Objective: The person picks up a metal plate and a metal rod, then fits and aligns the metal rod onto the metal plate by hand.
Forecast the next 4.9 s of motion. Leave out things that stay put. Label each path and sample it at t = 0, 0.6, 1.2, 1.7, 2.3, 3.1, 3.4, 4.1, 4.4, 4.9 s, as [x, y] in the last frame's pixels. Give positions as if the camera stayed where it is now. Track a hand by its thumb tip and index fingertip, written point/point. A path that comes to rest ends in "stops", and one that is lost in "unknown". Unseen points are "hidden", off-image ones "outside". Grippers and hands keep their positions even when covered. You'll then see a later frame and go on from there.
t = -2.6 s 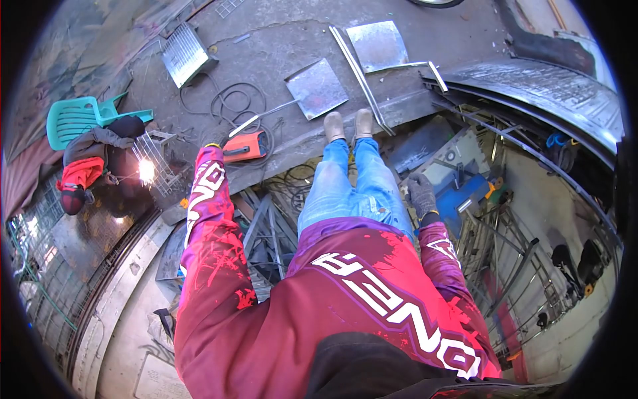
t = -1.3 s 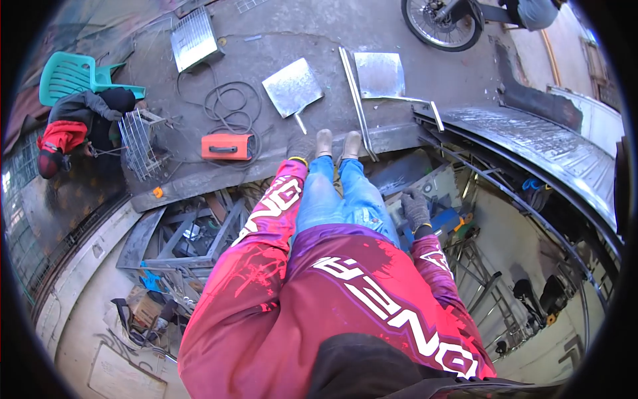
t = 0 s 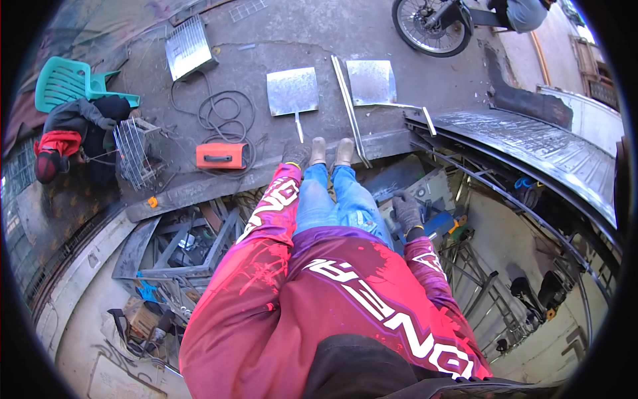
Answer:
shiny metal plate with rod handle (dustpan): [293, 95] [294, 94] [294, 94] [294, 94] [294, 94] [311, 107] [315, 114] [301, 129] stops
left hand: [304, 147]/[302, 153] [290, 155]/[287, 156] [294, 154]/[292, 157] [294, 140]/[297, 146] [302, 122]/[302, 130] [305, 121]/[293, 117] [301, 140]/[292, 135] [312, 190]/[305, 181] [305, 193]/[297, 186] [305, 195]/[298, 188]
right hand: [395, 197]/[393, 194] [395, 191]/[394, 187] [395, 188]/[394, 183] [396, 192]/[396, 189] [372, 202]/[372, 200] [380, 199]/[381, 195] [385, 206]/[387, 203] [388, 206]/[388, 205] [382, 200]/[380, 198] [384, 204]/[384, 202]

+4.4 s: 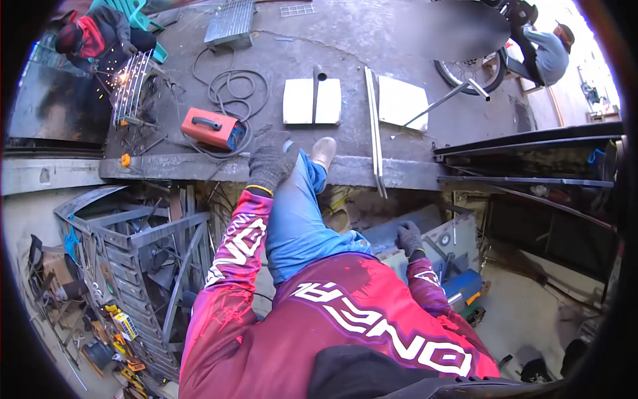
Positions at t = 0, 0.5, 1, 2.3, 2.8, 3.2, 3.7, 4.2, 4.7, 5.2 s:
left hand: [294, 147]/[285, 135] [293, 152]/[285, 140] [335, 51]/[335, 40] [331, 173]/[326, 179] [334, 190]/[333, 194] [309, 189]/[310, 180] [298, 172]/[300, 169] [293, 168]/[293, 165] [276, 201]/[277, 198] [261, 219]/[259, 220]
right hand: [399, 227]/[397, 225] [401, 235]/[400, 233] [400, 244]/[398, 242] [389, 237]/[388, 235] [360, 216]/[357, 213] [348, 181]/[353, 178] [415, 115]/[418, 110] [354, 91]/[360, 90] [364, 106]/[373, 99] [366, 87]/[387, 84]

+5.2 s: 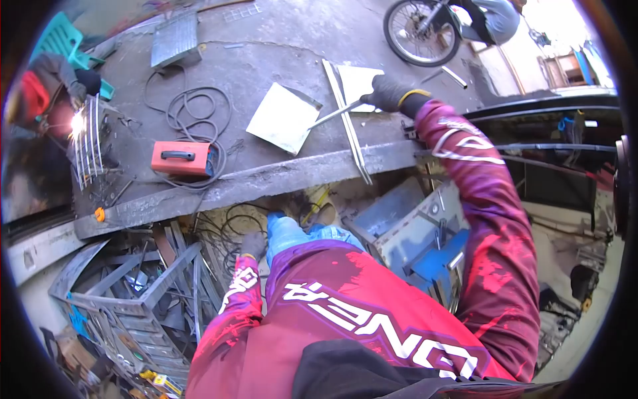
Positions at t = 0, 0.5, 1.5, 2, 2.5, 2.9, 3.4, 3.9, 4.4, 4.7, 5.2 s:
shiny metal plate with rod handle (dustpan): [285, 119] [308, 123] [367, 215] [376, 278] [362, 308] [364, 307] [368, 317] [374, 332] [387, 338] [391, 341] [390, 350]
left hand: [264, 239]/[262, 240] [252, 209]/[251, 210] [256, 198]/[255, 199] [290, 213]/[288, 210] [281, 229]/[278, 228] [315, 255]/[311, 254] [323, 256]/[317, 253] [329, 255]/[323, 250] [393, 282]/[389, 276] [386, 279]/[385, 277] [396, 314]/[392, 309]
right hand: [364, 98]/[380, 91] [452, 132]/[466, 120] [434, 308]/[440, 305] [389, 339]/[388, 339] [364, 352]/[363, 350] [356, 342]/[354, 340] [356, 353]/[354, 354] [347, 354]/[342, 357] [372, 346]/[365, 346] [377, 350]/[370, 347] [373, 352]/[372, 351]

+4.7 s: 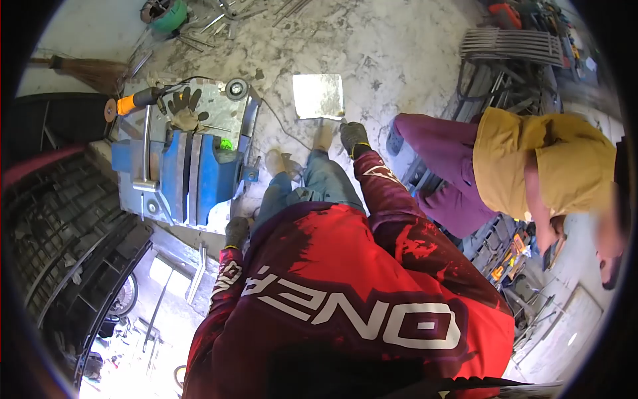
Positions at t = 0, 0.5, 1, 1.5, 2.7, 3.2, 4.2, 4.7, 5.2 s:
shiny metal plate with rod handle (dustpan): [319, 98] [337, 88] [348, 61] [347, 23] [332, 38] [329, 46] [338, 32] [351, 15] [350, 19]
left hand: [246, 221]/[245, 222] [268, 185]/[268, 189] [289, 128]/[288, 132] [349, 51]/[347, 54] [327, 53]/[325, 57] [314, 47]/[312, 51] [362, 63]/[357, 69] [364, 61]/[363, 63] [271, 75]/[269, 81]
right hand: [344, 121]/[344, 130] [348, 132]/[348, 132] [357, 109]/[356, 103] [356, 62]/[356, 69] [335, 71]/[334, 79] [329, 70]/[330, 79] [337, 73]/[338, 82] [364, 55]/[358, 61] [354, 59]/[357, 69]

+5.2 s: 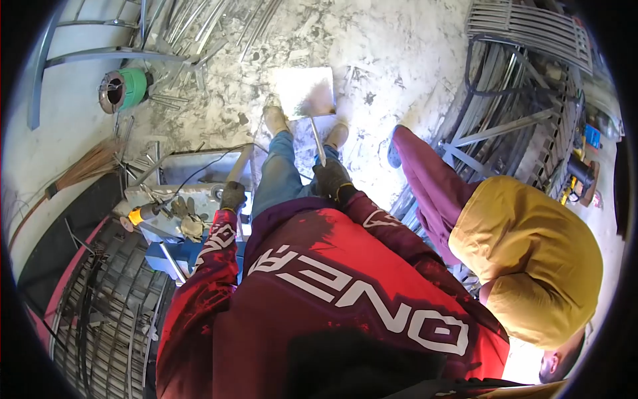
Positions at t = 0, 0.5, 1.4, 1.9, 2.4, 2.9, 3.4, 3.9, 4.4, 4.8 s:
shiny metal plate with rod handle (dustpan): [306, 96] [306, 85] [323, 67] [324, 68] [343, 67] [335, 70] [330, 66] [337, 53] stops
left hand: [243, 187]/[244, 189] [248, 152]/[251, 158] [273, 180]/[275, 183] [272, 183]/[275, 185] [274, 182]/[276, 184] [268, 188]/[271, 191] [271, 178]/[274, 181] [268, 188]/[272, 192] [268, 179]/[271, 183] [268, 187]/[270, 189]
right hand: [316, 166]/[323, 168] [369, 128]/[375, 124] [386, 75]/[386, 73] [385, 81]/[385, 80] [408, 67]/[406, 65] [398, 77]/[403, 74] [406, 91]/[410, 86] [393, 106]/[401, 109] [383, 124]/[389, 127] [385, 123]/[391, 127]

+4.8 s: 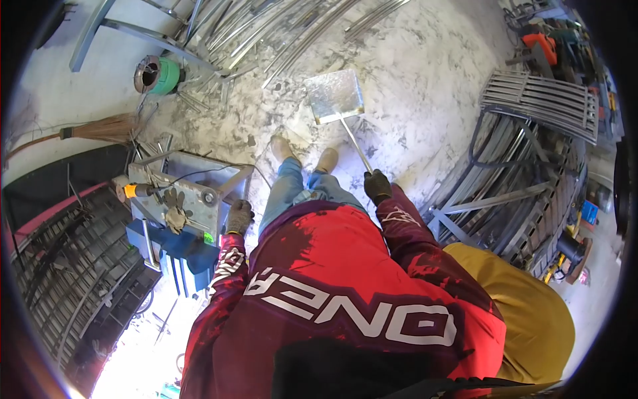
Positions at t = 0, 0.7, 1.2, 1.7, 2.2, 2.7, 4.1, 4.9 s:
shiny metal plate with rod handle (dustpan): [335, 99] [336, 111] [346, 115] [341, 105] [316, 96] [308, 92] [299, 93] [384, 70]
left hand: [248, 202]/[250, 204] [265, 180]/[268, 184] [309, 153]/[304, 151] [289, 116]/[274, 122] [258, 131]/[247, 132] [270, 122]/[263, 126] [260, 112]/[250, 112] [340, 69]/[338, 67]
right hand: [367, 172]/[373, 177] [312, 156]/[317, 151] [382, 175]/[379, 178] [342, 217]/[345, 220] [331, 210]/[331, 211] [332, 192]/[335, 191] [328, 211]/[325, 213] [372, 193]/[367, 196]

